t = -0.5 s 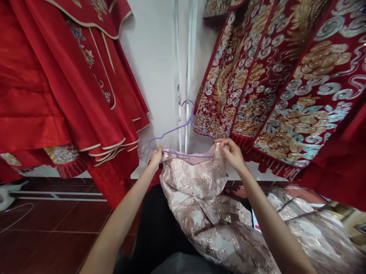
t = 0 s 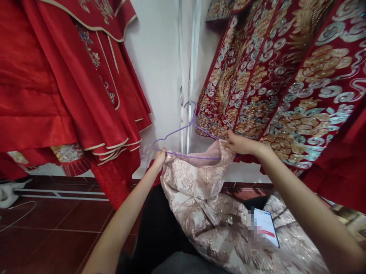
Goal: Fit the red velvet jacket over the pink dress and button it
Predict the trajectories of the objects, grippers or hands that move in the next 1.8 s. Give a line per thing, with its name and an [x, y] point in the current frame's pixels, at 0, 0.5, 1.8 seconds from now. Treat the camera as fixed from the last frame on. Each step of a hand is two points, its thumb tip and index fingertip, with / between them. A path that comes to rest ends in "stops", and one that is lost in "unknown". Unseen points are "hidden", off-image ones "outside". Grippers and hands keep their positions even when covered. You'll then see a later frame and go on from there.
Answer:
left hand: [167, 147]/[167, 153] [168, 146]/[168, 154] [159, 139]/[159, 140]
right hand: [224, 146]/[220, 141] [215, 139]/[213, 138] [216, 137]/[214, 136]

